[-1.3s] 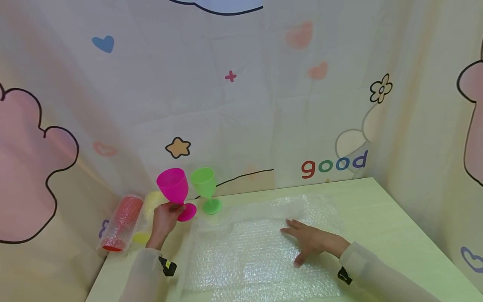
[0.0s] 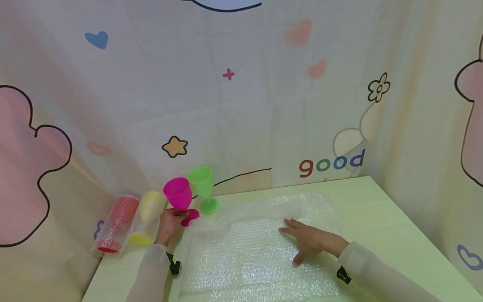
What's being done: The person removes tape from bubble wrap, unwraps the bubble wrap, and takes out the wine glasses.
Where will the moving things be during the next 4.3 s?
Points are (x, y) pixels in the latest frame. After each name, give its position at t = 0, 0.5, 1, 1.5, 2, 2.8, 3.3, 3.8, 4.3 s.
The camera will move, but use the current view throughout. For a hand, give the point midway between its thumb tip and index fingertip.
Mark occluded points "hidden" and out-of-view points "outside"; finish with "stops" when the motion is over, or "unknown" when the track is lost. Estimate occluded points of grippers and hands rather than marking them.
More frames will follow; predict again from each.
clear bubble wrap sheet: (247, 250) (247, 250) (247, 250) (247, 250) (247, 251) (265, 247) (271, 245) stops
left hand: (194, 209) (191, 210) (184, 214) (168, 210) (160, 214) (157, 219) stops

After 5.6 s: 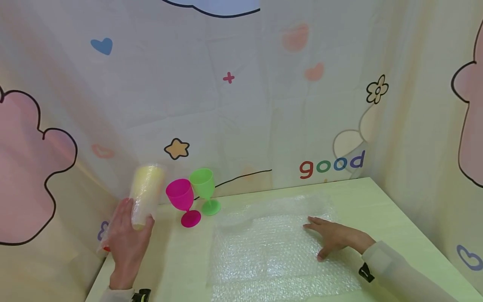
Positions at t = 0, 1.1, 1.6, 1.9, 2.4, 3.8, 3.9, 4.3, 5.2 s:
yellow plastic wine glass: (146, 195) (218, 198) (250, 218) (255, 224) (257, 228) (263, 234) (264, 234) stops
clear bubble wrap sheet: (146, 196) (218, 199) (250, 219) (255, 225) (257, 229) (263, 236) (265, 236) (269, 238) (270, 237)
left hand: (150, 204) (214, 209) (244, 223) (250, 226) (255, 230) (266, 238) (269, 238) (269, 227) (270, 228)

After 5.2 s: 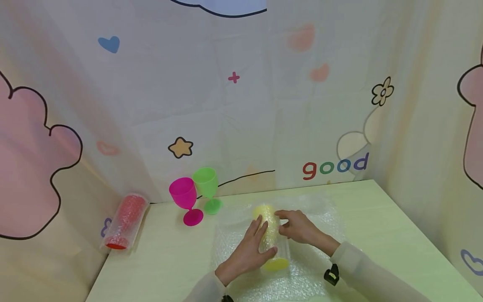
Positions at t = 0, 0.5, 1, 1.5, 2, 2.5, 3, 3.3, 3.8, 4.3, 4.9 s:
clear bubble wrap sheet: (272, 237) (273, 238) (274, 238) (274, 238) (274, 239) (274, 239) (280, 239) (283, 239) stops
right hand: (278, 217) (278, 218) (279, 218) (278, 218) (278, 217) (278, 215) (287, 211) (285, 209) (286, 203) (290, 205) (282, 201)

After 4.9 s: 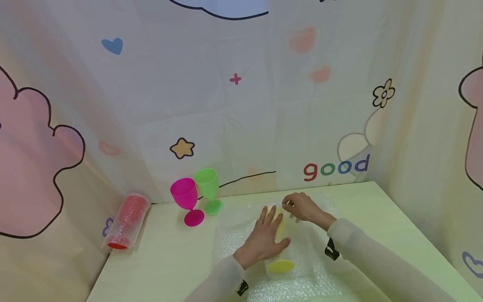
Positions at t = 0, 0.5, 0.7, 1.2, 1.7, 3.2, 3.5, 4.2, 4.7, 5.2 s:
yellow plastic wine glass: (280, 235) (280, 236) (279, 236) (278, 236) (277, 236) (273, 236) (269, 236) (259, 236) stops
clear bubble wrap sheet: (287, 238) (286, 238) (287, 238) (287, 239) (288, 239) (285, 239) (282, 240) (277, 240) (275, 240) (272, 240)
left hand: (285, 220) (285, 220) (284, 221) (280, 221) (278, 221) (270, 223) (265, 223) (248, 229) (242, 229) (243, 230)
right hand: (282, 202) (281, 203) (283, 202) (290, 203) (298, 207) (289, 230) (289, 232) unknown

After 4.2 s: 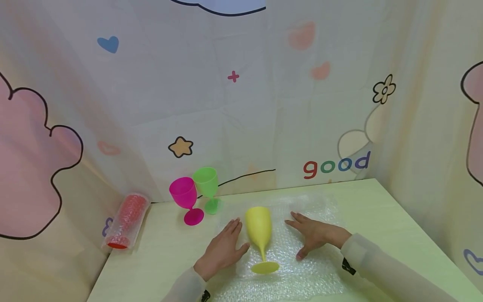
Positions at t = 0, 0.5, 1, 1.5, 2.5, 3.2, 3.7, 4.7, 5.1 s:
yellow plastic wine glass: (260, 235) (260, 235) (260, 235) (260, 235) (260, 235) (259, 235) (260, 235) (244, 217) (221, 217)
left hand: (247, 227) (241, 227) (242, 229) (240, 232) (247, 231) (264, 251) (266, 251) (247, 232) (229, 228)

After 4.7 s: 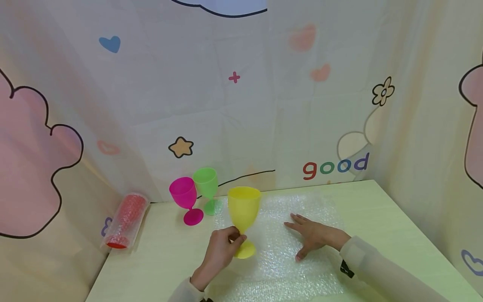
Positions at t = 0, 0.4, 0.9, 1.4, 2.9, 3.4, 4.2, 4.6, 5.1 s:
yellow plastic wine glass: (244, 217) (221, 217) (200, 220) (191, 219) (189, 208) stops
left hand: (247, 232) (229, 228) (208, 225) (202, 226) (201, 216) (196, 216) (153, 212) (144, 218) (143, 222)

